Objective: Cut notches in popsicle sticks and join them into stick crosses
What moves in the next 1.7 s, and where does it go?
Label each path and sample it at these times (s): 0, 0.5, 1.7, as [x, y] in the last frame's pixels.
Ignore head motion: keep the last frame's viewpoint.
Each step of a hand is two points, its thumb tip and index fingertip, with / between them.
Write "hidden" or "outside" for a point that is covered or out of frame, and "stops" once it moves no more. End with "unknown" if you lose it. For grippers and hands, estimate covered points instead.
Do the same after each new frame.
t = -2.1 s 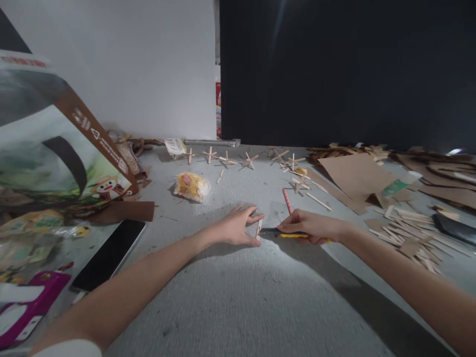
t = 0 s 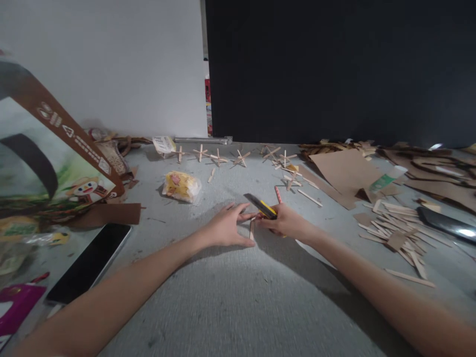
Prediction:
yellow and black utility knife: [268, 209] [272, 205] [277, 226]
wooden popsicle stick: [252, 229] [252, 228] [262, 239]
left hand: [253, 247]/[253, 208] [253, 246]/[257, 211] [240, 207]/[246, 211]
right hand: [256, 222]/[260, 226] [259, 210]/[264, 217] [273, 240]/[280, 240]

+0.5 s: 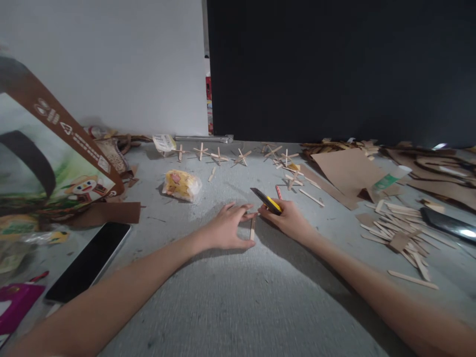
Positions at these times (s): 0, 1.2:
yellow and black utility knife: [274, 204] [278, 226]
wooden popsicle stick: [253, 228] [263, 239]
left hand: [253, 246]/[258, 210] [241, 207]/[247, 210]
right hand: [260, 209]/[265, 216] [274, 240]/[281, 240]

